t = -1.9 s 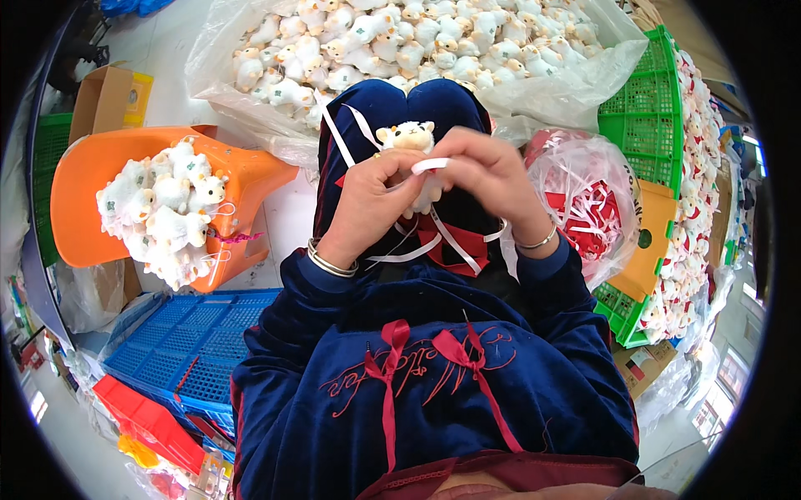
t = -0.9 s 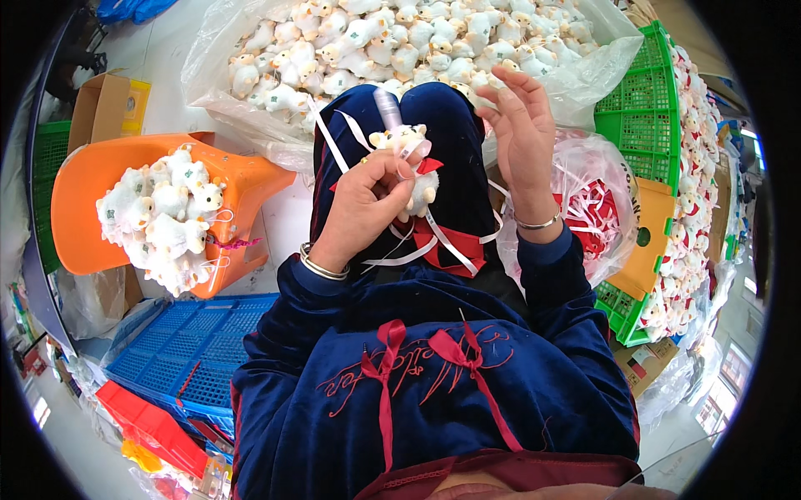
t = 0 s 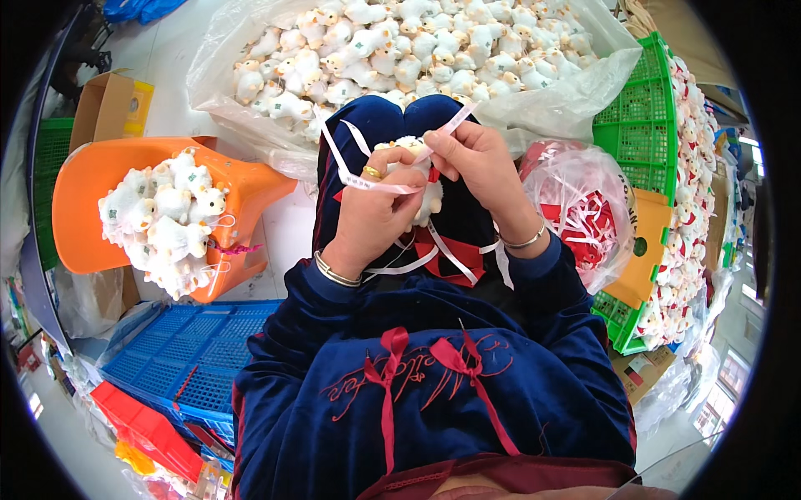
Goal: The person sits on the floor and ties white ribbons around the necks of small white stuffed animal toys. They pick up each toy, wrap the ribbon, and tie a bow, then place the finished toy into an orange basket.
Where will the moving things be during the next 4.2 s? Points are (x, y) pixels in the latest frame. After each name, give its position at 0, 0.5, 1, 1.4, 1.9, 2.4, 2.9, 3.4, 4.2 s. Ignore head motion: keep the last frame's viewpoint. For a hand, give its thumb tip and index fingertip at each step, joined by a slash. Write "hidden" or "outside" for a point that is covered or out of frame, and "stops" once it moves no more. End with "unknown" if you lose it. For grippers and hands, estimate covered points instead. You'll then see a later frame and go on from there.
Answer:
white ribbon with red fabric piece: (418, 165) (411, 179) (417, 169) (419, 169) (413, 175) (412, 177) stops
left hand: (418, 188)/(419, 181) (411, 177)/(404, 172) (413, 175)/(406, 171) (415, 180)/(407, 173) (410, 177)/(403, 171) (412, 178)/(406, 173) (416, 195)/(410, 187) (409, 198)/(405, 194) (424, 212)/(400, 191)
right hand: (428, 136)/(427, 155) (433, 204)/(431, 204) (433, 176)/(433, 151) (444, 157)/(446, 165) (423, 189)/(418, 182) (416, 179)/(419, 170) (427, 186)/(427, 177) (439, 146)/(444, 169) (433, 182)/(433, 167)

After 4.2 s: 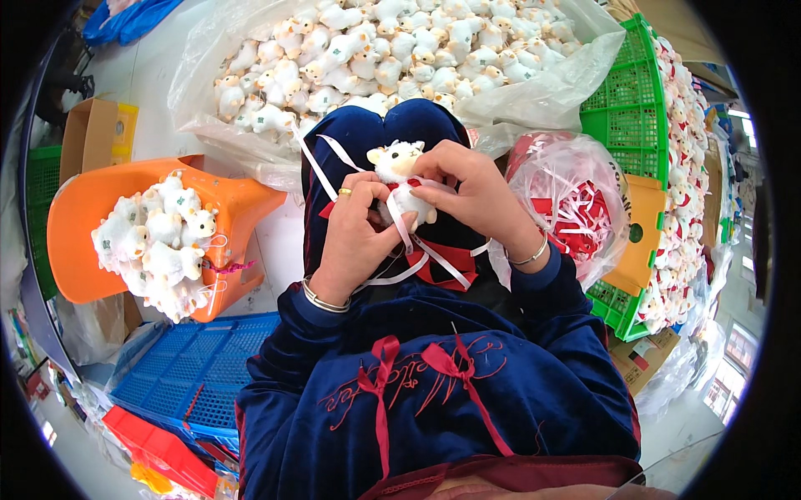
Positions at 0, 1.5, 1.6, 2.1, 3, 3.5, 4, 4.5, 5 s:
small white plush lamb: (404, 185) (419, 190) (416, 190) (408, 195) stops
white ribbon with red fabric piece: (404, 186) (405, 190) (411, 187) (402, 196) (392, 202) (395, 200) (394, 197) (391, 203) (404, 200)
left hand: (412, 219)/(387, 200) (417, 218)/(398, 157) (416, 220)/(399, 157) (424, 207)/(405, 172) (388, 219)/(376, 203) (391, 213)/(379, 207) (386, 209)/(375, 209) (367, 217)/(364, 230) (394, 213)/(398, 209)
right hand: (419, 189)/(418, 174) (441, 189)/(443, 183) (446, 185)/(448, 178) (428, 191)/(431, 184) (412, 202)/(412, 187) (414, 191)/(419, 188) (405, 196)/(408, 186) (404, 205)/(409, 200) (409, 203)/(411, 194)

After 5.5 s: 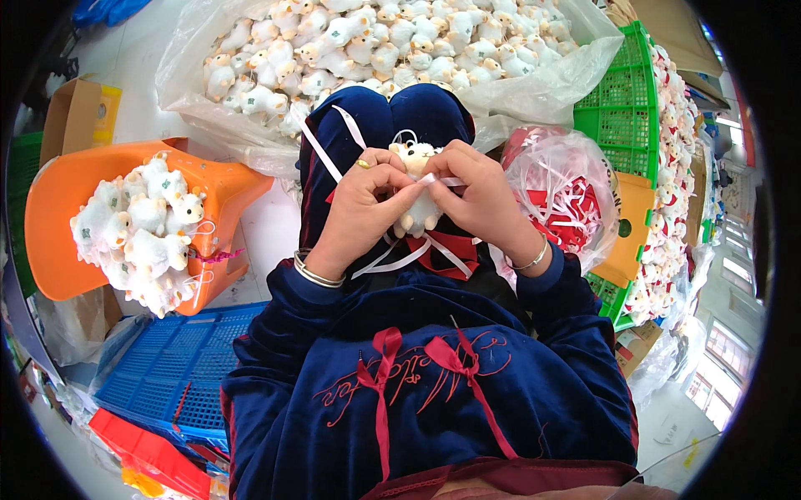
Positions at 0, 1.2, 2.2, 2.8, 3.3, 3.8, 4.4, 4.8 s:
small white plush lamb: (417, 187) (427, 187) stops
white ribbon with red fabric piece: (425, 180) (438, 179) (431, 187) (450, 180) (450, 178) (455, 183) (438, 194) (443, 191)
left hand: (419, 187)/(413, 192) (436, 189)/(436, 176) (432, 186)/(431, 180) (433, 190)/(431, 185) (435, 193)/(435, 187) (441, 196)/(441, 192) (429, 190)/(429, 187) (432, 200)/(430, 192)
right hand: (428, 187)/(431, 175) (446, 181)/(451, 176) (434, 203)/(446, 200) (526, 163)/(516, 183) (446, 182)/(443, 188) (456, 183)/(457, 183) (443, 207)/(445, 193) (449, 198)/(449, 183)

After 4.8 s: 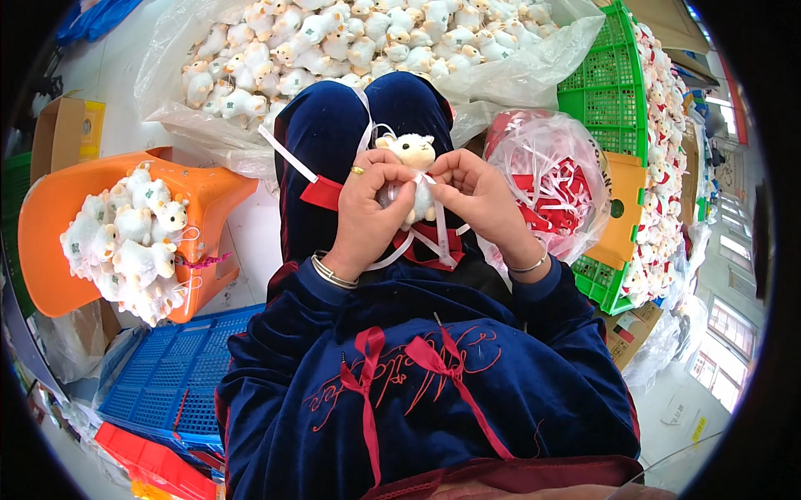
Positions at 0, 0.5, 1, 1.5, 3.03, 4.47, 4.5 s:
white ribbon with red fabric piece: (422, 180) (427, 184) (428, 182) (417, 174) (428, 173) (429, 161) (429, 161)
left hand: (411, 189)/(408, 181) (418, 206)/(420, 197) (415, 198)/(417, 191) (411, 184)/(414, 170) (418, 176)/(418, 169) (425, 175)/(425, 165) (425, 175)/(425, 165)
right hand: (428, 186)/(428, 172) (443, 188)/(441, 195) (440, 180)/(436, 187) (424, 176)/(419, 173) (432, 155)/(432, 155) (438, 171)/(440, 165) (439, 171)/(441, 166)

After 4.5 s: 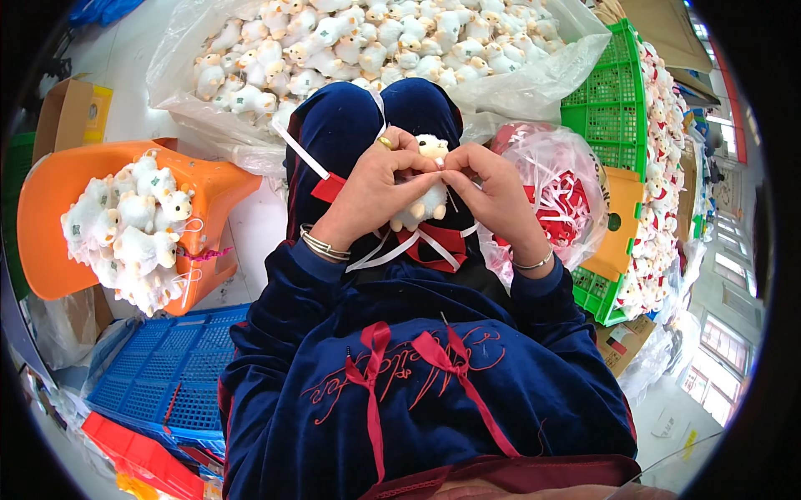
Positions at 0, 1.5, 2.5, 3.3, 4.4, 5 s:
white ribbon with red fabric piece: (438, 166) (443, 174) (443, 177) (441, 179) (440, 178) (435, 184)
right hand: (447, 176)/(449, 172) (447, 169)/(452, 165) (446, 159)/(448, 157) (446, 181)/(447, 177) (441, 185)/(447, 178) (436, 191)/(443, 182)

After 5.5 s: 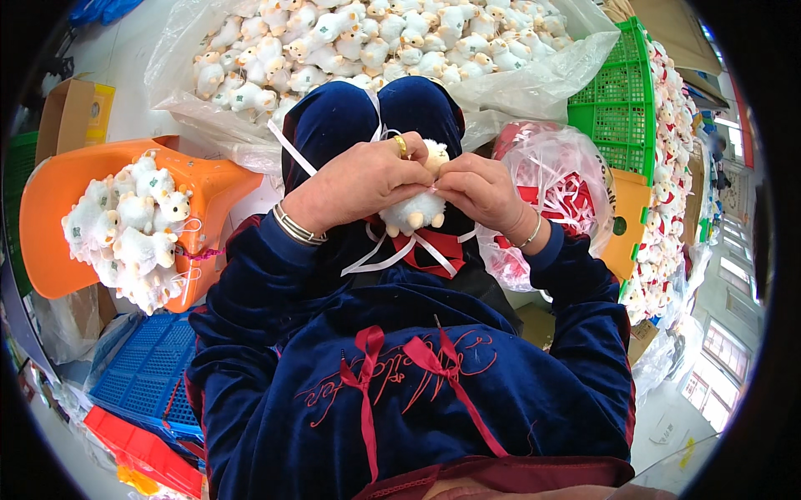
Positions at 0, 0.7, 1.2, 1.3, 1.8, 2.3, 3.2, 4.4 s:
left hand: (421, 194)/(427, 182) (420, 191)/(421, 184) (420, 193)/(425, 183) (420, 191)/(424, 182) (423, 190)/(426, 179) (416, 185)/(412, 178) (418, 192)/(408, 179) (419, 185)/(423, 175)
right hand: (435, 193)/(441, 184) (434, 193)/(440, 185) (435, 190)/(443, 183) (435, 190)/(442, 182) (434, 188)/(441, 180) (433, 189)/(444, 179) (459, 166)/(445, 190) (438, 185)/(435, 187)

